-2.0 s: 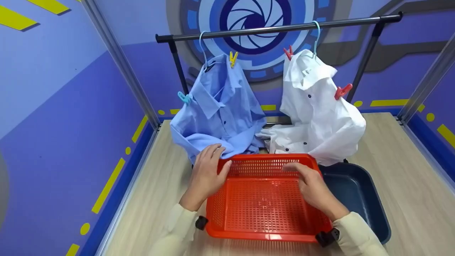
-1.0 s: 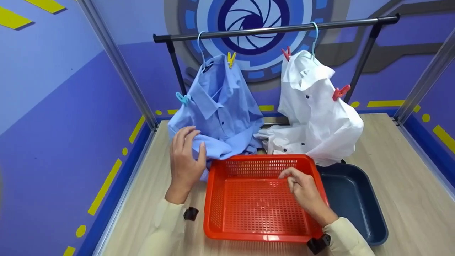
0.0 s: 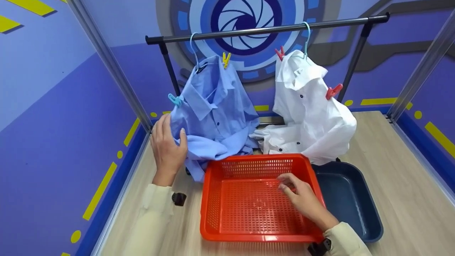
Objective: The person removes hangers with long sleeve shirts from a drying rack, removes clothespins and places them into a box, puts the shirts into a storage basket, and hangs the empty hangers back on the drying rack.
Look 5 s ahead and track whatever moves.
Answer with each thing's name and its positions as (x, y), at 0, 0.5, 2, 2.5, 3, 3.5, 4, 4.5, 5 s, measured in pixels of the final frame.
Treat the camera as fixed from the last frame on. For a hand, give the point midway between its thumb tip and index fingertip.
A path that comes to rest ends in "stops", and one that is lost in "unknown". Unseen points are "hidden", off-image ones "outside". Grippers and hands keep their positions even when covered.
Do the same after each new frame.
light blue long sleeve shirt: (213, 117) (213, 118) (216, 116) (215, 114) (215, 113) (217, 113) (218, 118) (219, 126) (219, 135)
light blue hanger: (198, 65) (198, 65) (198, 64) (195, 61) (194, 58) (199, 59) (203, 64) (212, 74) (218, 91)
yellow clothespin: (226, 60) (226, 60) (226, 59) (225, 56) (226, 52) (232, 51) (239, 56) (250, 65) (261, 82)
turquoise clothespin: (175, 100) (175, 100) (174, 99) (171, 97) (170, 95) (171, 100) (173, 108) (176, 117) (179, 130)
left hand: (180, 124) (181, 119) (183, 113) (179, 112) (178, 110) (178, 115) (180, 123) (183, 132) (185, 143)
right hand: (280, 185) (281, 187) (285, 194) (286, 196) (287, 198) (291, 194) (299, 186) (313, 180) (315, 182)

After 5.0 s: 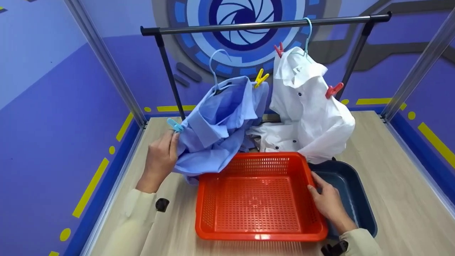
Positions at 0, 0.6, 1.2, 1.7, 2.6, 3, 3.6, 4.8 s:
light blue long sleeve shirt: (217, 132) (218, 143) (224, 152) (225, 153) (231, 160) (234, 166) (239, 172) (241, 174)
light blue hanger: (217, 86) (221, 107) (237, 130) (238, 132) (242, 145) (246, 155) (249, 163) (248, 168)
yellow clothespin: (261, 78) (263, 105) (274, 137) (275, 139) (286, 159) (291, 173) (297, 184) (298, 190)
turquoise clothespin: (175, 126) (180, 139) (194, 156) (194, 158) (191, 164) (194, 171) (196, 175) (198, 180)
left hand: (181, 140) (183, 155) (192, 169) (193, 172) (188, 180) (190, 184) (192, 189) (192, 194)

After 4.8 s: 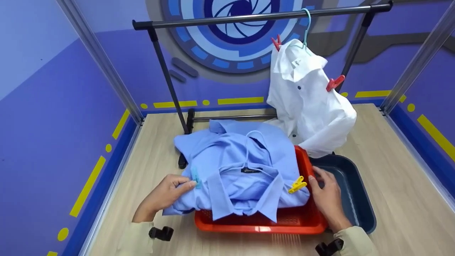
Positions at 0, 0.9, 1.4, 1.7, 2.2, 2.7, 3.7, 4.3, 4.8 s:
yellow clothespin: (297, 185) (293, 181) (293, 182) (293, 181) (295, 181) (300, 177) (323, 171) (324, 182) (318, 175)
right hand: (314, 173) (300, 178) (297, 181) (298, 182) (303, 181) (308, 177) (334, 171) (327, 185) (327, 186)

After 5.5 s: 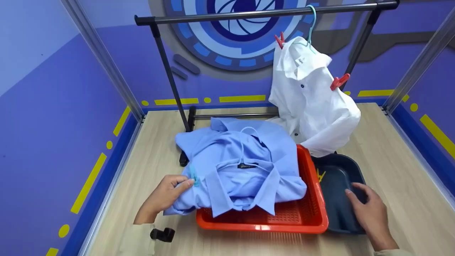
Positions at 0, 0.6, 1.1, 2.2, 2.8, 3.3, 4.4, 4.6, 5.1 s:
right hand: (351, 188) (363, 200) (364, 199) (362, 193) (321, 187) (315, 192) (311, 190) stops

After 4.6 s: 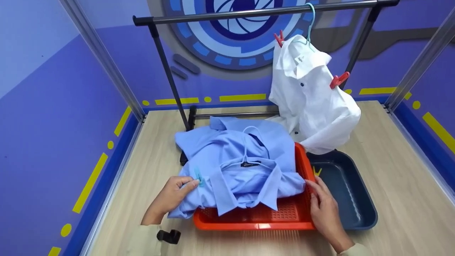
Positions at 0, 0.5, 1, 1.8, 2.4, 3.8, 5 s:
light blue long sleeve shirt: (239, 166) (238, 166) (238, 165) (237, 165) (238, 164) (236, 161) (236, 155)
light blue hanger: (245, 157) (246, 158) (252, 161) (257, 162) (257, 161) (259, 156) (260, 161)
turquoise clothespin: (199, 178) (199, 176) (207, 174) stops
left hand: (196, 190) (195, 189) (204, 185) (209, 186) stops
right hand: (311, 190) (311, 190) (311, 190) (311, 185) (294, 177) (234, 175) (214, 171)

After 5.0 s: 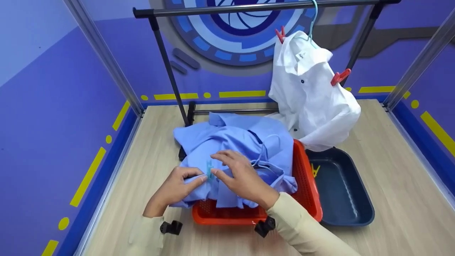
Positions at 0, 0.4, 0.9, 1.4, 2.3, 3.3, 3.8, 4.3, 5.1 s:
light blue hanger: (259, 157) (259, 157) (259, 157) (258, 156) (258, 155) (257, 148) (257, 145) (256, 149) hidden
turquoise clothespin: (210, 169) (209, 169) (210, 170) (211, 169) (217, 167) (231, 168) (246, 166) (259, 163) (267, 160)
right hand: (213, 166) (209, 165) (211, 168) (212, 166) (223, 160) (236, 161) (248, 157) (260, 153) (272, 153)

